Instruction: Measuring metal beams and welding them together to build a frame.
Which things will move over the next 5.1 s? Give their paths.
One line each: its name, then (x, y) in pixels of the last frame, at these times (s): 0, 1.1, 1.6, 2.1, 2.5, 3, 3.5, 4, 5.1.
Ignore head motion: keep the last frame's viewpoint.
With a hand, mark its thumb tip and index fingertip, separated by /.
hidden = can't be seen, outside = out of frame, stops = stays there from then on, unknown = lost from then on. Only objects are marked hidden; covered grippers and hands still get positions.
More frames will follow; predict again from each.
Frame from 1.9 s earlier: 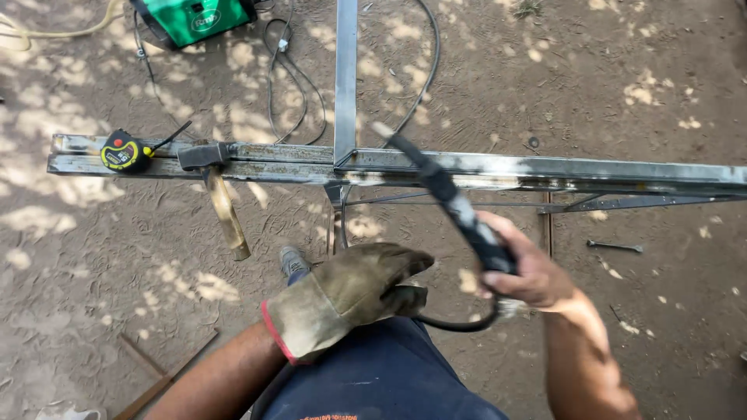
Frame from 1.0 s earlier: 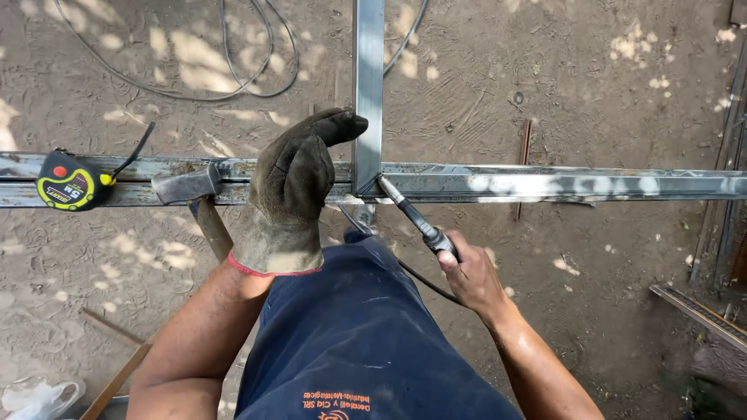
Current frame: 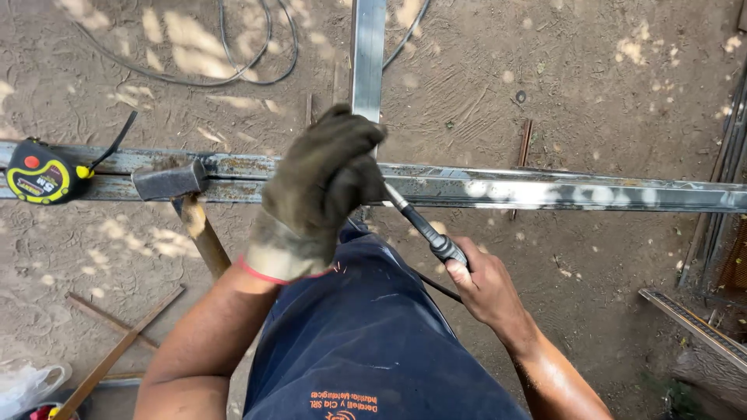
left hand: (355, 175)/(380, 139) (412, 212)/(413, 174) (319, 167)/(356, 129) (395, 213)/(410, 182) (370, 198)/(378, 164) (418, 212)/(413, 191) (293, 148)/(334, 132) (308, 161)/(347, 141) (337, 187)/(366, 159)
right hand: (447, 259)/(442, 241) (438, 262)/(437, 249) (436, 261)/(433, 248) (437, 263)/(437, 250) (436, 264)/(434, 252) stops

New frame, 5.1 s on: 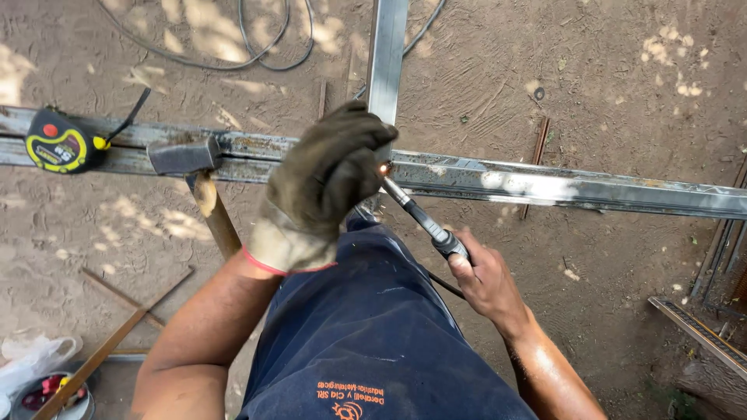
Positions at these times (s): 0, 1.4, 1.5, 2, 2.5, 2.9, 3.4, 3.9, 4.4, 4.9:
black MIG welding torch: (440, 236) (446, 221) (445, 222) (446, 227) (443, 232) (442, 220) stops
left hand: (354, 166)/(385, 141) (319, 154)/(348, 135) (312, 155)/(349, 134) (427, 208)/(422, 185) (330, 158)/(362, 135) (362, 181)/(381, 160) (379, 193)/(397, 159) (344, 163)/(381, 133) (416, 205)/(427, 175) (420, 209)/(419, 176)
right hand: (452, 259)/(442, 245) (464, 240)/(456, 238) (460, 244)/(456, 240) (458, 247)/(453, 244) (462, 257)/(443, 244) (460, 235)/(454, 232) (466, 238)/(455, 231) (462, 245)/(455, 242) (458, 243)/(453, 234) (460, 242)/(454, 236)

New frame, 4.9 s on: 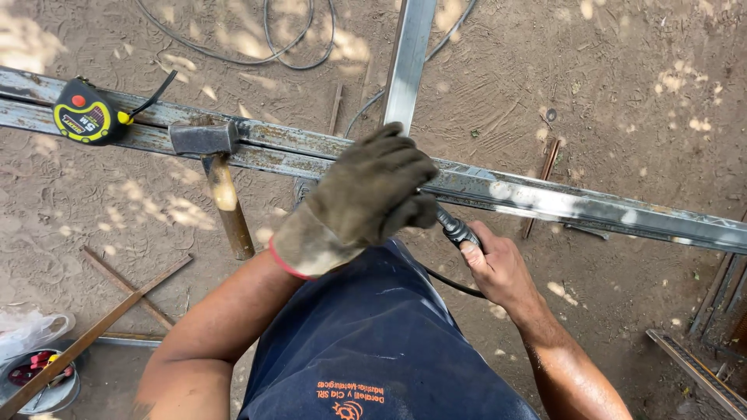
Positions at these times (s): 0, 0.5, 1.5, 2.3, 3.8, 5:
black MIG welding torch: (452, 226) (454, 231) (457, 223) (453, 227) (449, 233) (464, 204)
left hand: (435, 203)/(436, 172) (451, 210)/(439, 187) (441, 199)/(443, 182) (346, 137)/(387, 125) (417, 202)/(434, 176) (333, 155)/(377, 140)
right hand: (466, 246)/(460, 240) (463, 247)/(455, 251) (468, 238)/(462, 229) (468, 251)/(462, 252) (458, 253)/(452, 255) (483, 221)/(480, 205)

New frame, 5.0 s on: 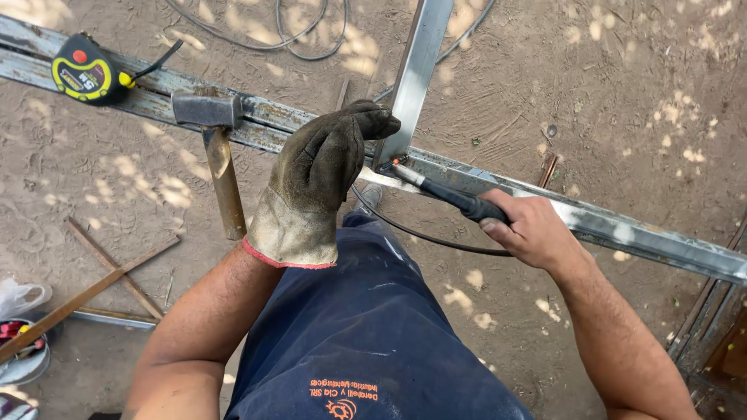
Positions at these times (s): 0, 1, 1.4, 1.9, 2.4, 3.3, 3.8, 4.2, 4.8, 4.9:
left hand: (344, 129)/(388, 123) (433, 197)/(435, 172) (360, 151)/(392, 142) (402, 172)/(419, 148) (443, 191)/(448, 162) (459, 201)/(459, 174) (396, 172)/(425, 133) (384, 159)/(415, 130) (438, 194)/(445, 173) (402, 178)/(430, 148)
right hand: (483, 221)/(480, 206) (478, 214)/(478, 201) (491, 212)/(488, 208) (482, 216)/(481, 204) (482, 217)/(484, 206) (488, 214)/(488, 203) (496, 210)/(496, 208) (482, 215)/(483, 202) (484, 214)/(483, 203) (493, 210)/(490, 204)

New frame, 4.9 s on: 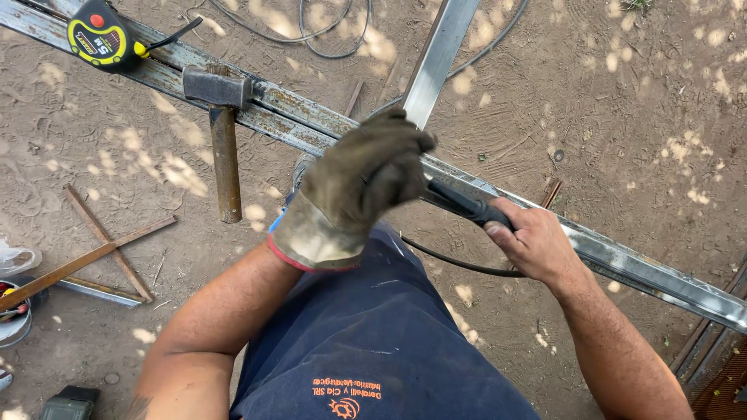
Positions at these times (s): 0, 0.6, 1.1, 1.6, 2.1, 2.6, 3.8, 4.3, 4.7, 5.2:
left hand: (397, 173)/(430, 149) (411, 180)/(438, 153) (428, 183)/(440, 166) (358, 135)/(394, 127) (425, 188)/(442, 179) (372, 136)/(412, 125) (400, 178)/(426, 142) (447, 207)/(447, 190) (364, 144)/(397, 130) (397, 179)/(419, 152)

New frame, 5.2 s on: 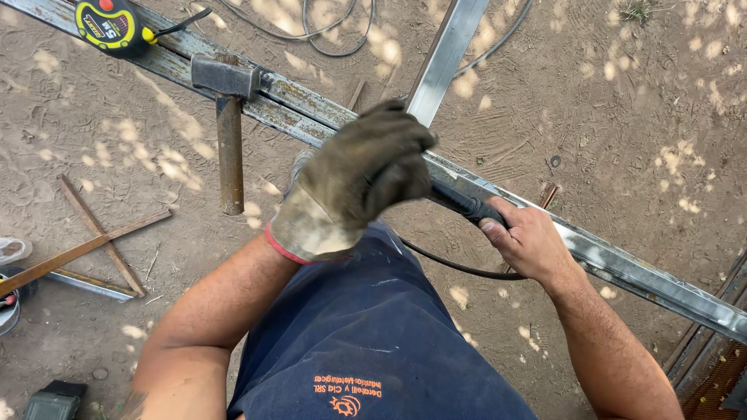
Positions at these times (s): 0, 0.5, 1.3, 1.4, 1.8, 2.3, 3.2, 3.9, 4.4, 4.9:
black MIG welding torch: (470, 208) (470, 209) (414, 252) (418, 250) (413, 252) (407, 245) (414, 257) (420, 242) (424, 256) (418, 242)
left hand: (411, 169)/(431, 144) (451, 195)/(457, 175) (374, 79)/(420, 96) (366, 67)/(408, 99) (384, 84)/(421, 72) (385, 62)/(416, 78) (429, 125)/(446, 118) (415, 109)/(440, 107) (433, 136)/(456, 131) (394, 66)/(433, 82)
right hand: (483, 222)/(487, 221) (480, 226)/(482, 219) (422, 277)/(421, 258) (421, 277)/(420, 260) (421, 276)/(416, 258) (416, 271)/(414, 253) (424, 275)/(414, 259) (429, 258)/(413, 255) (432, 269)/(418, 258) (427, 263)/(415, 259)

